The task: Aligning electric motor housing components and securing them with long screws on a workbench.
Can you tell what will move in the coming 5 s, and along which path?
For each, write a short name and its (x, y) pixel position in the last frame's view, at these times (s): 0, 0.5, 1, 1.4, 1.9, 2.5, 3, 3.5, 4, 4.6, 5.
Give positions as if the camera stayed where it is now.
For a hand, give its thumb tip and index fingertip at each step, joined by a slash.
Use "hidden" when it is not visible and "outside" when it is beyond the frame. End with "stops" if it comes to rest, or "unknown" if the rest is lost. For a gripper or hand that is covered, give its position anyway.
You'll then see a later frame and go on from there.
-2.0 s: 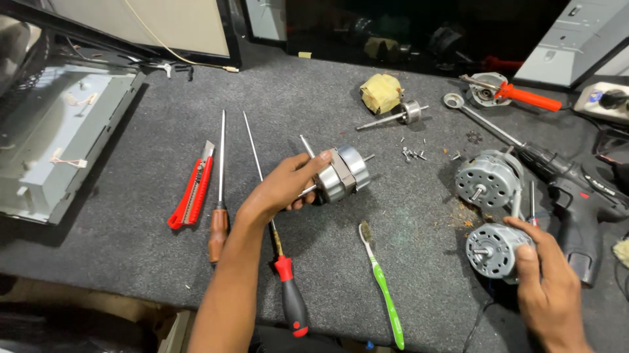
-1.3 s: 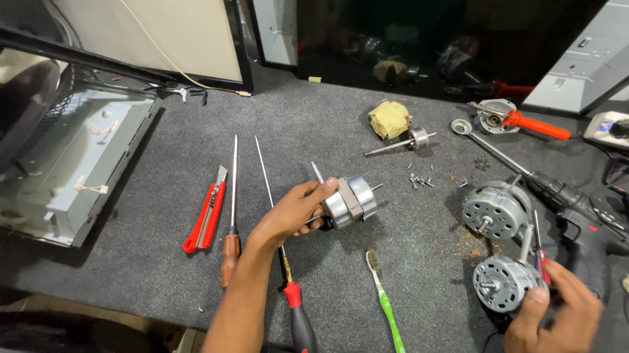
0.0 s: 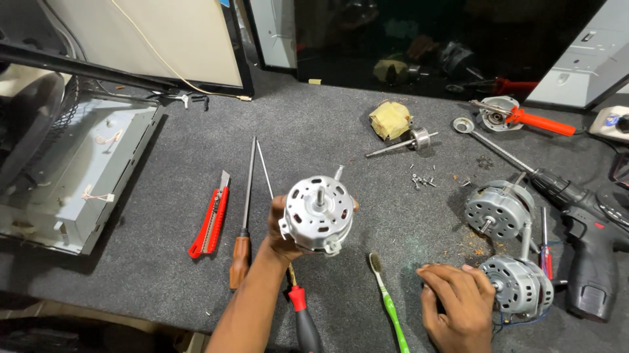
shiny silver fan motor with long shaft: (318, 213) (328, 265) (373, 233) (365, 208) (354, 202) (340, 221) (374, 266) (404, 240) (404, 249) (406, 249) (409, 252)
left hand: (285, 199)/(342, 194) (308, 235)/(361, 239) (356, 233)/(375, 201) (346, 210)/(359, 179) (323, 193)/(352, 180) (309, 193)/(347, 193) (356, 234)/(382, 231) (381, 235)/(397, 211) (397, 265)/(390, 221) (408, 266)/(391, 265) (409, 270)/(393, 265)
right hand: (431, 279)/(420, 274) (430, 280)/(419, 274) (428, 276)/(419, 275) (430, 279)/(417, 273) (430, 280)/(418, 274) (430, 282)/(420, 275) (376, 283)/(371, 245) (385, 254)/(429, 219) (403, 282)/(417, 237) (430, 261)/(424, 250) (429, 262)/(425, 253)

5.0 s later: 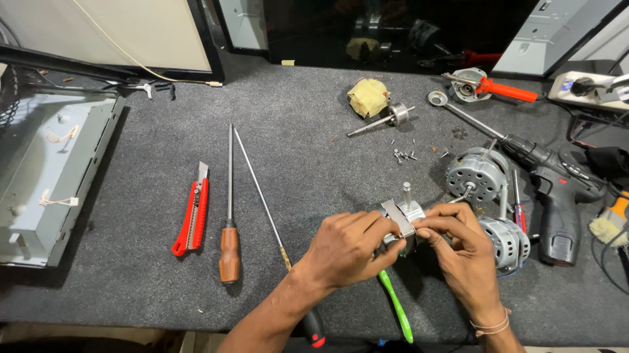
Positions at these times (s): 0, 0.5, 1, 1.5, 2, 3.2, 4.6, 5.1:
left hand: (404, 239)/(388, 235) (400, 234)/(390, 236) (397, 228)/(392, 224) (397, 218)/(390, 217) (398, 216)/(394, 210) (403, 218)/(396, 211) (399, 218)/(394, 218) (399, 218)/(394, 207)
right hand: (421, 230)/(415, 222) (421, 231)/(419, 226) (419, 227)/(419, 220) (419, 217)/(420, 214) (421, 218)/(420, 214) stops

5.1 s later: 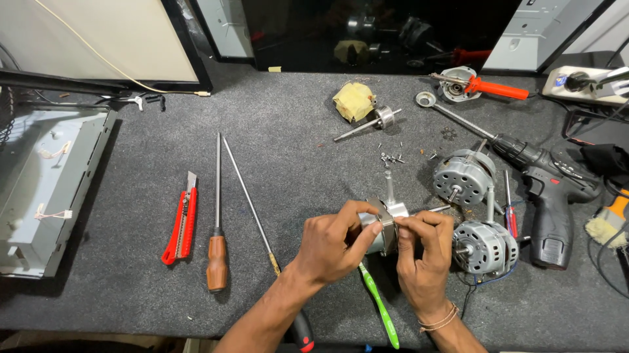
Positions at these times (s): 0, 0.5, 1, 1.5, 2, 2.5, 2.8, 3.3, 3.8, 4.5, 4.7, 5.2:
shiny silver fan motor with long shaft: (384, 225) (384, 226) (384, 225) (385, 226) (384, 226) (386, 225) (385, 226) (385, 226) (384, 227) (384, 227) (384, 228) (397, 249)
left hand: (378, 225)/(374, 214) (373, 222)/(375, 211) (374, 226)/(376, 212) (378, 229)/(373, 221) (372, 222)/(369, 219) (378, 230)/(374, 222) (379, 230)/(376, 213) (379, 231)/(376, 217) (375, 224)/(371, 219) (377, 227)/(368, 223) (379, 231)/(369, 224) (393, 271)/(388, 265)
right hand: (404, 228)/(401, 219) (404, 228)/(401, 220) (404, 228)/(401, 219) (405, 229)/(401, 219) (405, 229)/(401, 218) (406, 229)/(403, 218) (406, 229)/(402, 218) (405, 229)/(402, 218) (405, 230)/(401, 218) (400, 232)/(398, 216) (401, 229)/(398, 220) (475, 244)/(465, 236)

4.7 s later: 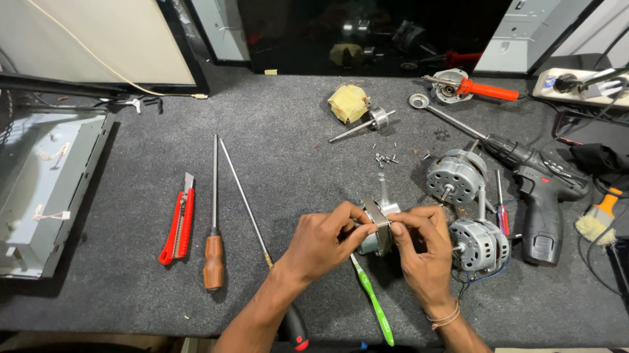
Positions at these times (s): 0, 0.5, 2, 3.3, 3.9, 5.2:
shiny silver fan motor with long shaft: (377, 226) (390, 246) (387, 249) (385, 251) (385, 265) (395, 281)
left hand: (372, 228)/(362, 222) (386, 267)/(382, 261) (371, 229)/(364, 228) (365, 226)/(364, 223) (372, 238)/(366, 240) (374, 284)/(369, 278)
right hand: (394, 227)/(391, 218) (465, 239)/(455, 231) (397, 225)/(392, 224) (396, 234)/(385, 224) (418, 274)/(392, 252) (408, 308)/(419, 292)

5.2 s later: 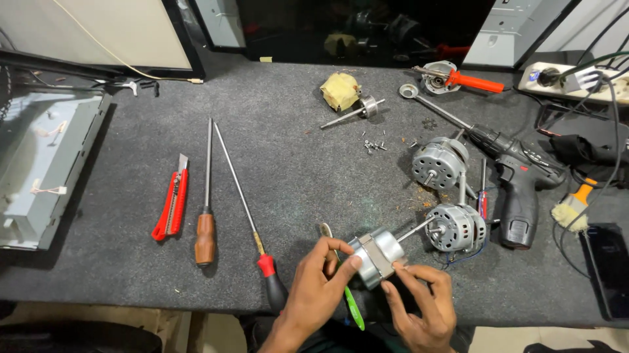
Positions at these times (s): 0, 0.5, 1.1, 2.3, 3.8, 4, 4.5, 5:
shiny silver fan motor with long shaft: (376, 257) (360, 238) (366, 239) stops
left hand: (357, 260)/(352, 254) (308, 249)/(321, 237) (354, 242)/(356, 249) (357, 247)/(365, 232) (362, 251)/(358, 254) (361, 249)/(358, 256) (364, 246)/(357, 251) (363, 247)/(363, 247)
right hand: (388, 282)/(398, 267) (366, 249)/(374, 230) (375, 254)/(386, 235) stops

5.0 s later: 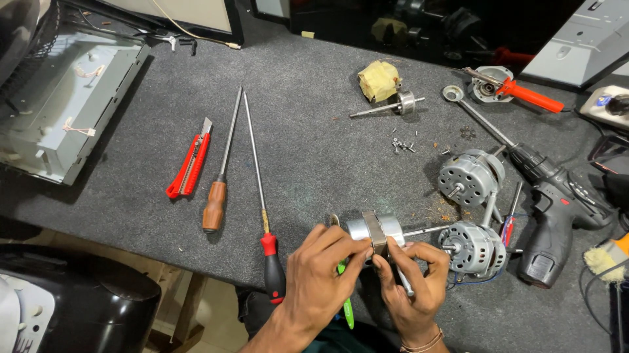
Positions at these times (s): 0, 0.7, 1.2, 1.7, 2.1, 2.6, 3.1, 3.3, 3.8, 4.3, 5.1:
left hand: (368, 247)/(368, 247) (365, 245)/(369, 247) (367, 248)/(361, 236) (368, 251)/(371, 250) (367, 252)/(367, 238) (368, 253)/(366, 247) (368, 248)/(368, 245) (371, 245)/(366, 247) (360, 244)/(359, 243) (358, 249)/(355, 222) (377, 304)/(392, 261)
right hand: (378, 256)/(393, 240) (380, 256)/(392, 240) (380, 255)/(393, 239) (381, 257)/(393, 240) (380, 256)/(394, 240) (381, 258)/(396, 240) (380, 258)/(396, 241) (380, 258)/(396, 240) (374, 252)/(384, 230) (383, 240)/(392, 209) (396, 216)/(390, 200)

